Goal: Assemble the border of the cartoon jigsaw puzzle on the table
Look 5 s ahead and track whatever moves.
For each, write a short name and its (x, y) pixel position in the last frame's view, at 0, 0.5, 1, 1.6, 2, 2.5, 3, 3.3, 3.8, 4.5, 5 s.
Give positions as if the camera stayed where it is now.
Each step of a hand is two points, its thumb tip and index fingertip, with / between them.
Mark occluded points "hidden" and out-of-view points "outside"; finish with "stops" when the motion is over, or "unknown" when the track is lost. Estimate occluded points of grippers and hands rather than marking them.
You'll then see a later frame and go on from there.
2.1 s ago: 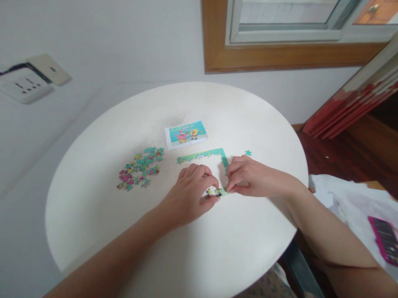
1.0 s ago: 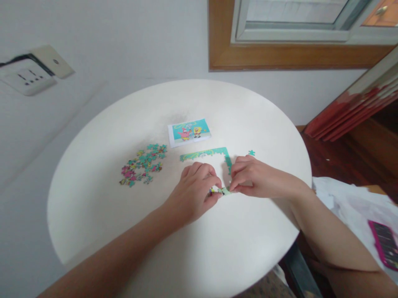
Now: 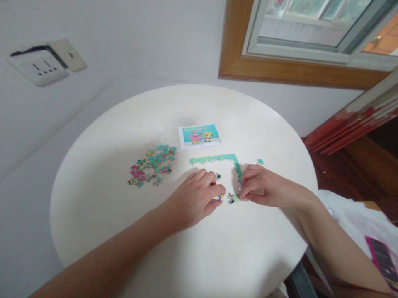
yellow and purple puzzle piece: (221, 197) (200, 190) hidden hidden hidden hidden hidden hidden hidden hidden hidden
black and pale green puzzle piece: (218, 176) (218, 176) (218, 176) (218, 176) (216, 186) (215, 186) (218, 189) (223, 195) (229, 199) (229, 198) (225, 198)
left hand: (219, 202)/(222, 197) (197, 189)/(202, 187) (218, 181)/(217, 174) (212, 189)/(215, 181) (212, 188)/(215, 184) (209, 187)/(213, 183) (212, 188)/(213, 188) (218, 192)/(217, 194) (222, 194)/(221, 197) (223, 200)/(224, 194) (221, 201)/(223, 195)
right hand: (243, 199)/(241, 203) (243, 199)/(242, 204) (245, 199)/(242, 204) (249, 173)/(239, 173) (237, 182)/(230, 181) (219, 190)/(217, 185) (219, 192)/(216, 188) (231, 189)/(226, 190) (239, 201)/(237, 206) stops

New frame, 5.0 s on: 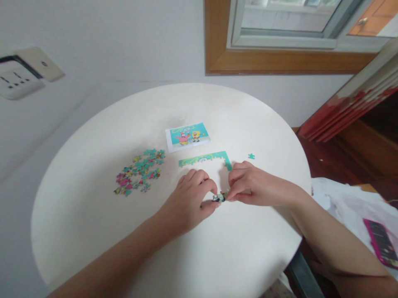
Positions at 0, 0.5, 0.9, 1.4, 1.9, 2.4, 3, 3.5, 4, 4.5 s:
pale green oblong puzzle piece: (200, 213) (200, 213) (200, 213) (200, 213) (200, 213) (200, 216) (199, 216) (200, 206) (200, 204) (188, 194)
left hand: (214, 202)/(215, 195) (212, 198)/(213, 193) (196, 179)/(199, 179) (178, 194)/(186, 197) (180, 194)/(184, 197) (181, 194)/(185, 197) (184, 194)/(187, 197) (189, 198)/(191, 202) (198, 202)/(190, 213) (185, 187)/(184, 192)
right hand: (231, 199)/(230, 206) (231, 199)/(230, 206) (239, 169)/(231, 173) (233, 179)/(227, 182) (211, 214)/(203, 204) (208, 211)/(205, 214) (205, 218)/(202, 215) (206, 206)/(201, 204) (205, 204)/(200, 205) (228, 162)/(223, 163)

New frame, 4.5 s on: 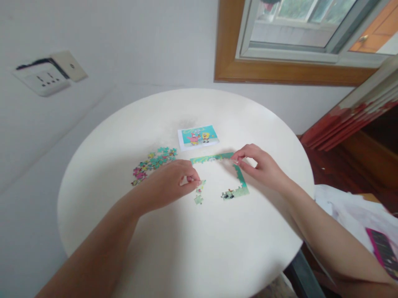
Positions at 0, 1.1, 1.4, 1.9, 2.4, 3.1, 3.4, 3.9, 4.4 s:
pale green oblong puzzle piece: (200, 189) (189, 200) (186, 204) stops
right hand: (238, 160)/(233, 161) (231, 175)/(223, 178) (231, 177)/(223, 180) (231, 190)/(226, 192) (233, 186)/(226, 190) stops

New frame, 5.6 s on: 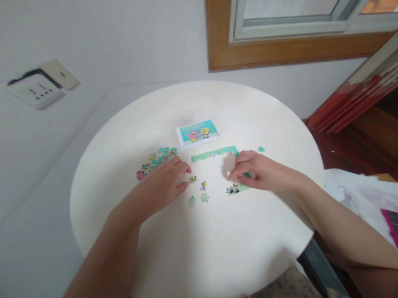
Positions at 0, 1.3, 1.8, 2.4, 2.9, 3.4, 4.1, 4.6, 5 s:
yellow and green patterned puzzle piece: (193, 179) (212, 177) (218, 186) (223, 193) (217, 191) (194, 185) stops
left hand: (186, 180)/(190, 176) (207, 180)/(210, 174) (215, 184)/(214, 186) (218, 189)/(218, 193) (214, 188)/(212, 192) (192, 182)/(187, 186) (190, 176)/(188, 181) (183, 174)/(185, 177) (178, 174)/(182, 176)
right hand: (238, 179)/(232, 184) (218, 178)/(213, 175) (227, 176)/(223, 180) (236, 190)/(234, 198) (236, 190)/(234, 198) (235, 191)/(235, 199) (241, 176)/(236, 181) (253, 147)/(249, 149) (248, 153)/(243, 156)

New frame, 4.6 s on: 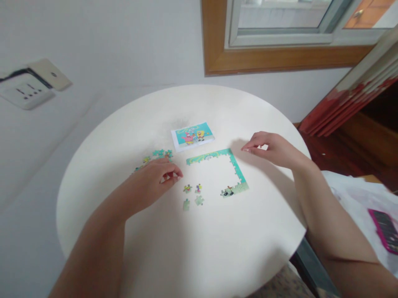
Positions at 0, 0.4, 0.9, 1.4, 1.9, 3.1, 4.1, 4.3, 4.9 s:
pale green knobbed puzzle piece: (199, 200) (199, 200) (199, 200) (199, 200) (201, 202) (211, 200) (210, 200) (194, 200) (190, 203)
left hand: (178, 177)/(179, 180) (173, 177)/(176, 179) (167, 178)/(174, 180) (176, 199)/(183, 199) (193, 206)/(194, 200) (206, 203)/(205, 200) (207, 204)/(210, 198) (192, 203)/(196, 203) (188, 191)/(193, 186)
right hand: (247, 150)/(243, 152) (242, 156)/(237, 159) (241, 157)/(236, 160) (240, 158)/(236, 161) (240, 159)/(236, 162) stops

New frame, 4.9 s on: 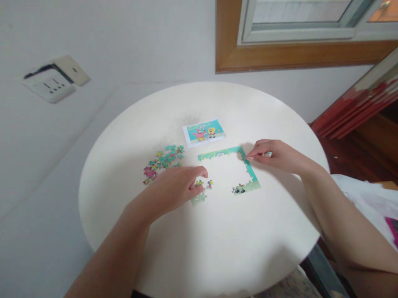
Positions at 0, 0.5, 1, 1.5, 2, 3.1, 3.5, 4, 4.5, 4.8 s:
yellow and purple puzzle piece: (210, 184) (215, 183) (227, 191) (229, 191) (230, 191) (218, 187) (209, 181) stops
left hand: (200, 186)/(204, 181) (211, 187)/(212, 184) (227, 195)/(223, 189) (224, 199)/(221, 187) (219, 196)/(222, 185) (215, 191)/(215, 185) (205, 184)/(207, 180) (181, 178)/(185, 179) (189, 185)/(196, 182) (190, 188)/(193, 183)
right hand: (252, 158)/(246, 161) (251, 158)/(248, 162) (252, 158)/(247, 162) (246, 191)/(241, 198) (246, 192)/(241, 200) (246, 191)/(240, 199) (245, 191)/(240, 199) (245, 189)/(239, 197) stops

